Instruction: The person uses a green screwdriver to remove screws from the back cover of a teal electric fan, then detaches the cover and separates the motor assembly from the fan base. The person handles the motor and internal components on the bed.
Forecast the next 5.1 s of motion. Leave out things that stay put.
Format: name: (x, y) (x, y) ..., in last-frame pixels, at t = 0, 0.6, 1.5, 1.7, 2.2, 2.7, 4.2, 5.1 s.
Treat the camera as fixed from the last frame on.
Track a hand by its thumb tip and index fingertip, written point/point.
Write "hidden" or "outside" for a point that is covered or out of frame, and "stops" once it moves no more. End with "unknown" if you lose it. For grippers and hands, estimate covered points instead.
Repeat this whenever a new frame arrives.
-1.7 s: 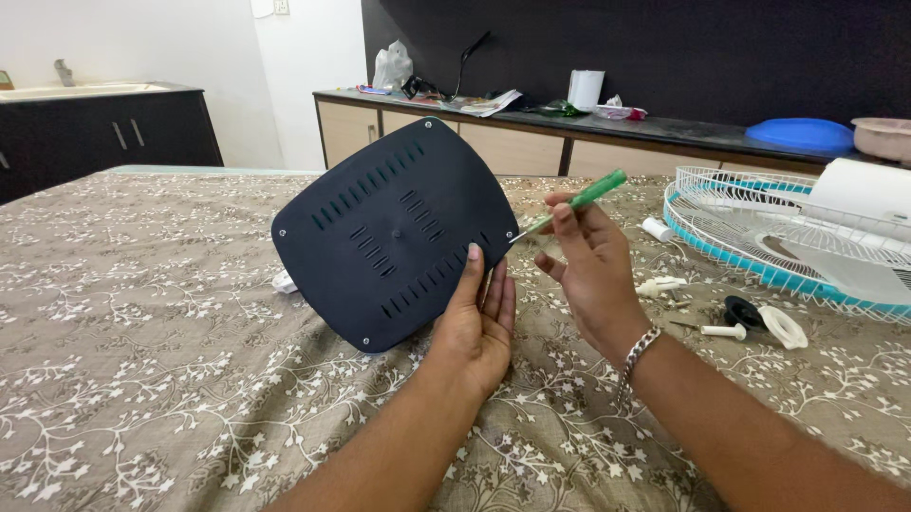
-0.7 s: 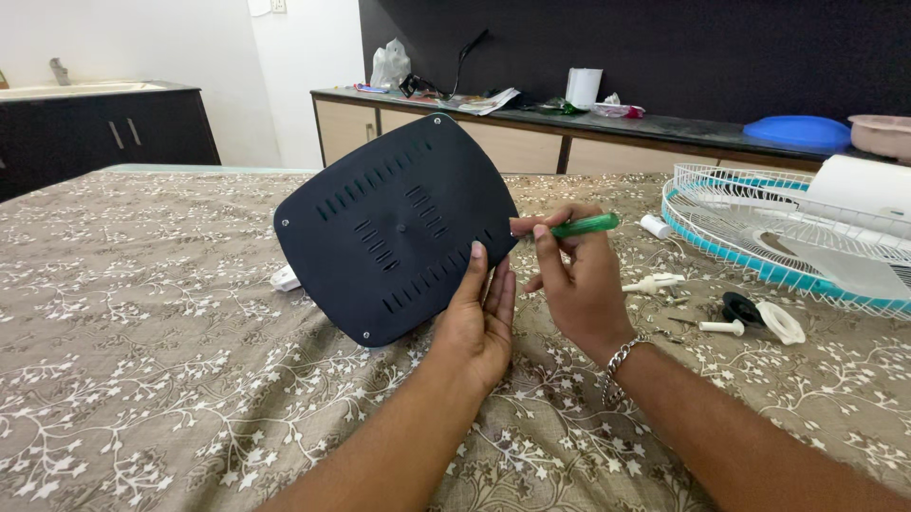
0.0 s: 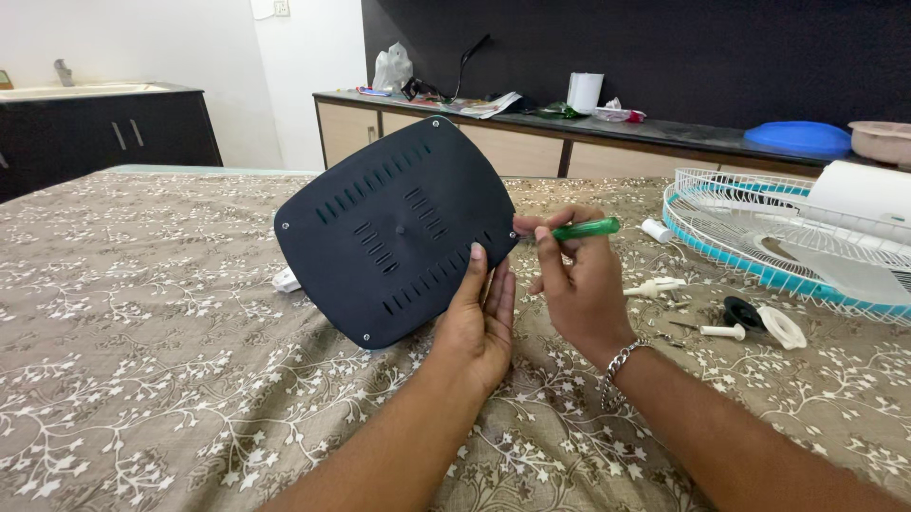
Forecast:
green screwdriver: (568, 230) (568, 228) (545, 214) (540, 216) (535, 215) (532, 221) (553, 222) (543, 230)
right hand: (539, 231)/(549, 222) (539, 230)/(548, 220) (526, 234)/(546, 172) (537, 232)/(537, 186) (546, 217)/(536, 178) (518, 228)/(512, 198) (530, 229)/(535, 185) (520, 242)/(531, 213)

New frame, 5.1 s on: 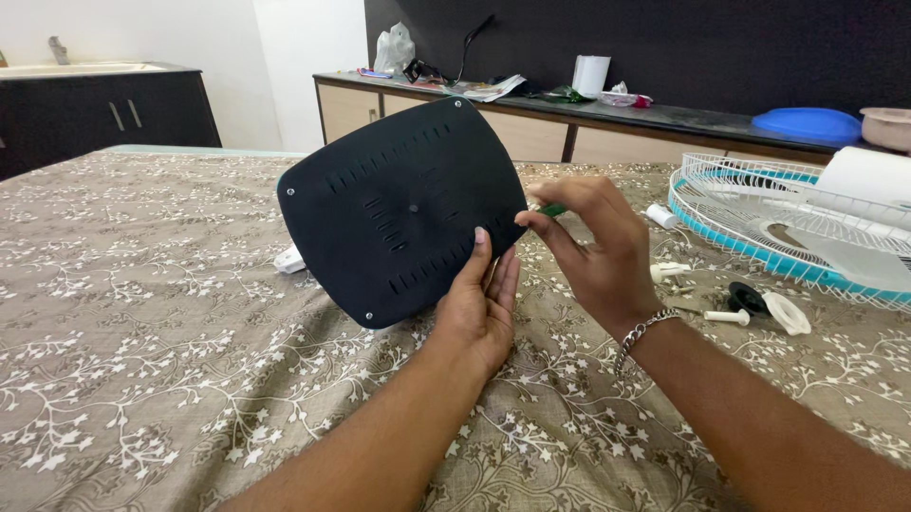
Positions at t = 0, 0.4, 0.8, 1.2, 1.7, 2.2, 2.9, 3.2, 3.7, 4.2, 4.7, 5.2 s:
teal fan base with black cover: (403, 212) (400, 211) (399, 211) (400, 211) (396, 214) (399, 212) (417, 205) (409, 217) (454, 243) (471, 250) (467, 241) (496, 242)
green screwdriver: (548, 210) (551, 201) (551, 200) (550, 205) (566, 205) (556, 202) (531, 220) (612, 170) (629, 228) (659, 330) (680, 355) (680, 355)
left hand: (484, 233)/(495, 239) (481, 232)/(492, 238) (480, 233)/(493, 241) (481, 234)/(492, 240) (478, 232)/(488, 237) (481, 233)/(493, 239) (495, 237)/(507, 243) (490, 239)/(502, 243) (548, 260)/(561, 293) (485, 186)/(464, 194) (408, 229)/(380, 213) (471, 245)/(424, 217)
right hand: (525, 223)/(537, 192) (536, 212)/(544, 185) (546, 216)/(548, 179) (540, 221)/(545, 194) (553, 218)/(562, 166) (548, 219)/(541, 172) (518, 234)/(526, 210) (589, 176)/(579, 159) (593, 228)/(598, 228) (642, 339)/(647, 325) (582, 285)/(605, 277) (527, 278)/(586, 223)

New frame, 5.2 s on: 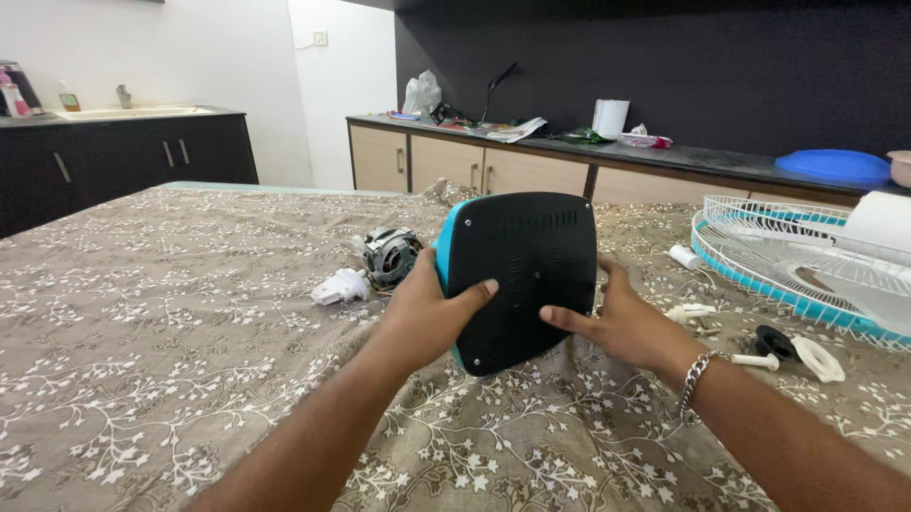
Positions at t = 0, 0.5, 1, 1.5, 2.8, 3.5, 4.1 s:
teal fan base with black cover: (515, 280) (528, 292) (529, 280) (522, 239) (193, 352) (194, 352) (180, 329)
metal fan motor: (390, 257) (390, 257) (390, 257) (390, 257) (390, 257) (352, 256) (383, 249)
left hand: (492, 283)/(449, 255) (465, 315)/(476, 285) (477, 243)/(464, 264) (462, 226)/(456, 217) (136, 173)/(155, 206) (204, 225)/(155, 180) (188, 236)/(209, 182)
right hand: (545, 315)/(603, 263) (511, 318)/(584, 254) (444, 372)/(538, 269) (534, 286)/(556, 270) (443, 260)/(456, 262) (366, 286)/(365, 222) (382, 267)/(401, 215)

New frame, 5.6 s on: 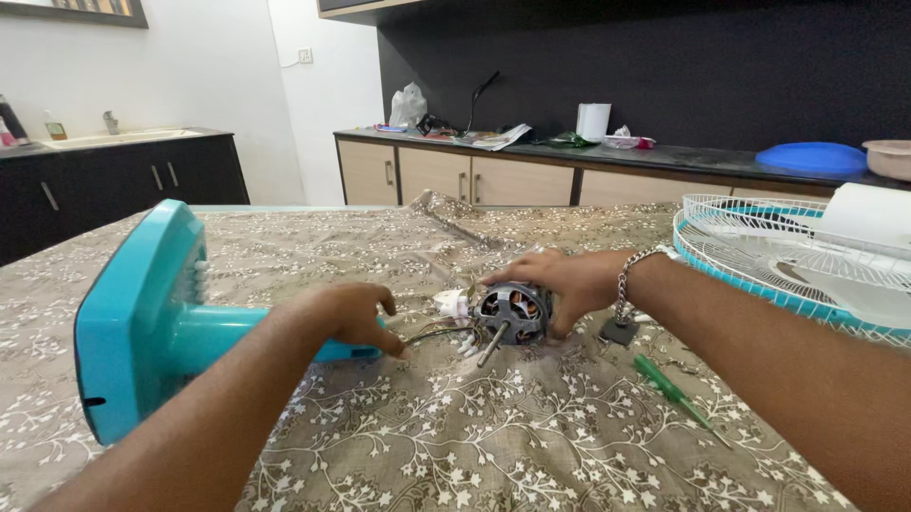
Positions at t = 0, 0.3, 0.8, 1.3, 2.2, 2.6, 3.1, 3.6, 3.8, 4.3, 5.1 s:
teal fan base with black cover: (174, 327) (185, 318) (202, 308) (182, 319) stops
metal fan motor: (512, 313) (509, 311) (474, 316) (476, 314) (474, 312) (468, 308) (474, 304) (496, 292) (494, 306) (496, 315) (503, 324)
white plastic neck bracket: (453, 304) (453, 304) (453, 304) (453, 304) (402, 319) (413, 316) (422, 311) (431, 317) (431, 317) (431, 328) (437, 332)
left hand: (402, 356)/(388, 314) (366, 371)/(368, 313) (371, 369)/(380, 305) (385, 341)/(377, 282) (402, 362)/(384, 297) (421, 352)/(393, 295) (429, 344)/(387, 291) (481, 459)/(476, 424) (451, 397)/(431, 383) (418, 365)/(410, 305) (431, 347)/(416, 314)
right hand: (563, 349)/(484, 283) (529, 359)/(498, 280) (491, 360)/(465, 277) (501, 343)/(478, 266) (452, 324)/(481, 288) (448, 339)/(464, 285) (448, 320)/(464, 272) (485, 312)/(470, 266) (482, 332)/(473, 285) (483, 346)/(475, 295) (449, 298)/(426, 300)

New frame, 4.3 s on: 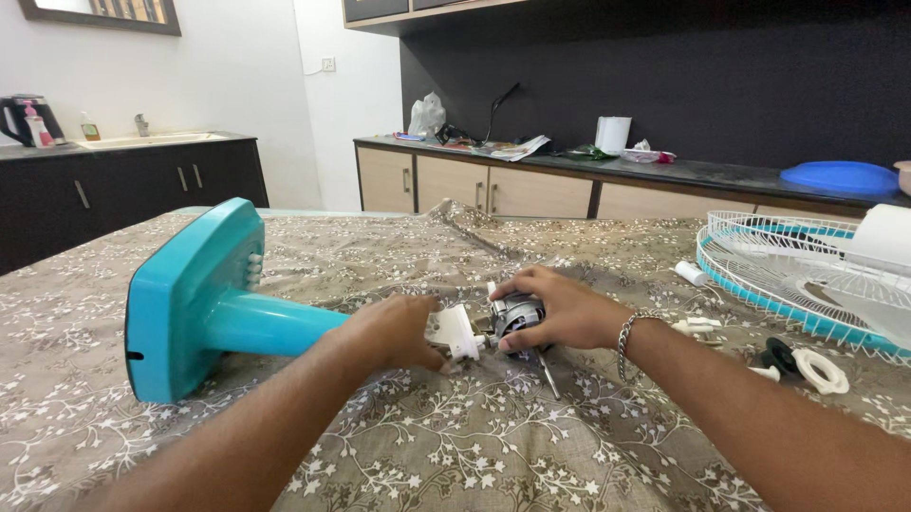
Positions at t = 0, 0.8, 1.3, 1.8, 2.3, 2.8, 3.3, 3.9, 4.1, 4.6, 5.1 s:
metal fan motor: (521, 320) (528, 329) (528, 329) (528, 329) (520, 315) (523, 313) (524, 320) (522, 321) (523, 321) (526, 325) (495, 277)
white plastic neck bracket: (453, 331) (458, 335) (455, 334) (456, 336) (451, 332) (453, 331) (452, 332) (458, 347) (457, 337) (452, 333) (424, 307)
left hand: (438, 367)/(432, 308) (452, 350)/(438, 317) (445, 323)/(436, 322) (447, 359)/(432, 317) (443, 375)/(439, 309) (442, 375)/(440, 307) (444, 374)/(437, 320) (484, 335)/(459, 309) (464, 381)/(450, 330) (455, 359)/(454, 316) (423, 308)/(423, 285)
right hand: (504, 351)/(496, 301) (471, 302)/(447, 304) (510, 345)/(499, 339) (514, 446)/(518, 430) (511, 443)/(519, 421) (518, 449)/(517, 406) (492, 272)/(510, 243) (494, 275)/(511, 317) (498, 280)/(509, 318) (507, 300)/(512, 320) (507, 322)/(482, 235)

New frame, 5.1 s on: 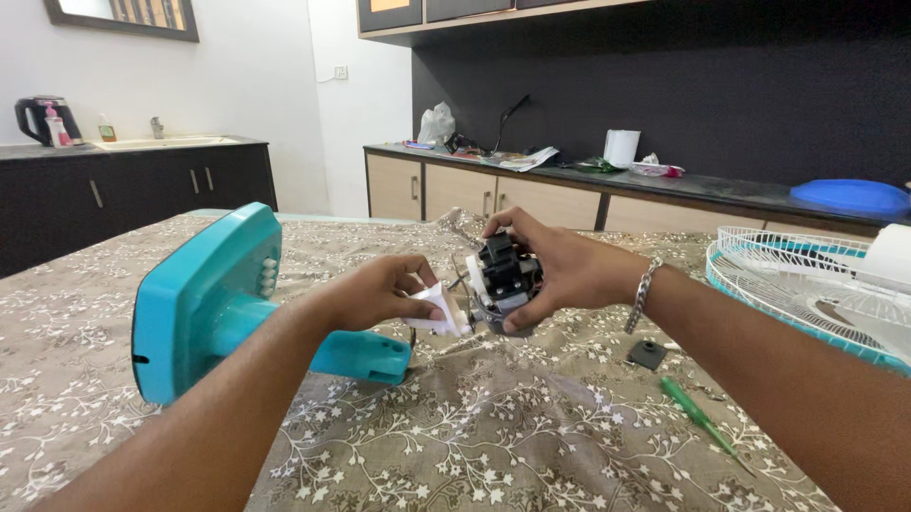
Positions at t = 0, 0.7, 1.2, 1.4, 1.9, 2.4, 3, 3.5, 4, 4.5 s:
metal fan motor: (505, 282) (513, 335) (523, 338) (533, 340) (531, 330) (526, 332) (507, 331) (529, 336) (528, 329) (522, 324)
white plastic neck bracket: (436, 310) (442, 343) (463, 380) (463, 380) (463, 380) (463, 380) (463, 380) hidden hidden hidden
left hand: (430, 311)/(431, 288) (454, 363)/(453, 324) (501, 385)/(539, 298) (512, 377)/(536, 315) (517, 365)/(525, 303) (514, 383)/(482, 302) (488, 371)/(468, 300) (497, 370)/(510, 327) (485, 378)/(487, 352) (490, 368)/(497, 354)
right hand: (516, 327)/(492, 239) (515, 376)/(527, 318) (536, 384)/(549, 311) (542, 388)/(553, 316) (560, 358)/(575, 342) (545, 363)/(581, 333) (539, 328)/(542, 322) (543, 315)/(539, 311) (533, 335)/(536, 303) (523, 328)/(526, 300)

